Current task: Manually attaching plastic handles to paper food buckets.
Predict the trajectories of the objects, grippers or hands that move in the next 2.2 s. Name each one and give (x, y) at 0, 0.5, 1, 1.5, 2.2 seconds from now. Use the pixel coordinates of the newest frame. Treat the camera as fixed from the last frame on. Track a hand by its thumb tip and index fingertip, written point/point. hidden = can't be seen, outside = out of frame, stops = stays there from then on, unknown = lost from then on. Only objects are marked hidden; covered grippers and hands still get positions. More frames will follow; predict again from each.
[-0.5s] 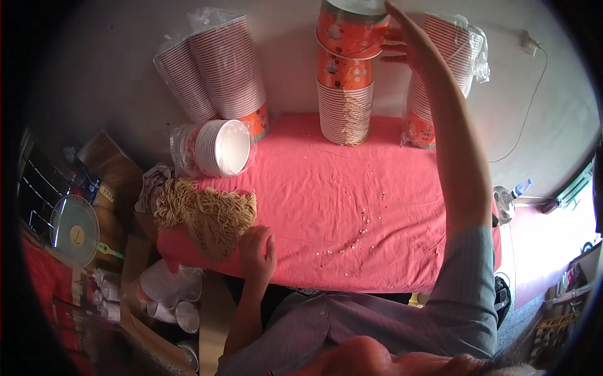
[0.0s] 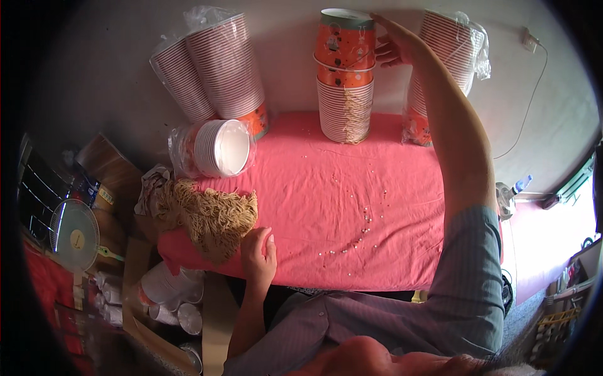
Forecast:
orange paper bucket with handle: (346, 40) (344, 52) stops
left hand: (272, 238)/(270, 229) (271, 237)/(269, 230) (274, 237)/(272, 230) (229, 200)/(227, 193) (213, 168)/(211, 162)
right hand: (369, 13)/(378, 42) (365, 25)/(375, 53) (363, 29)/(375, 51) (253, 154)/(249, 153) (218, 168)/(224, 167)

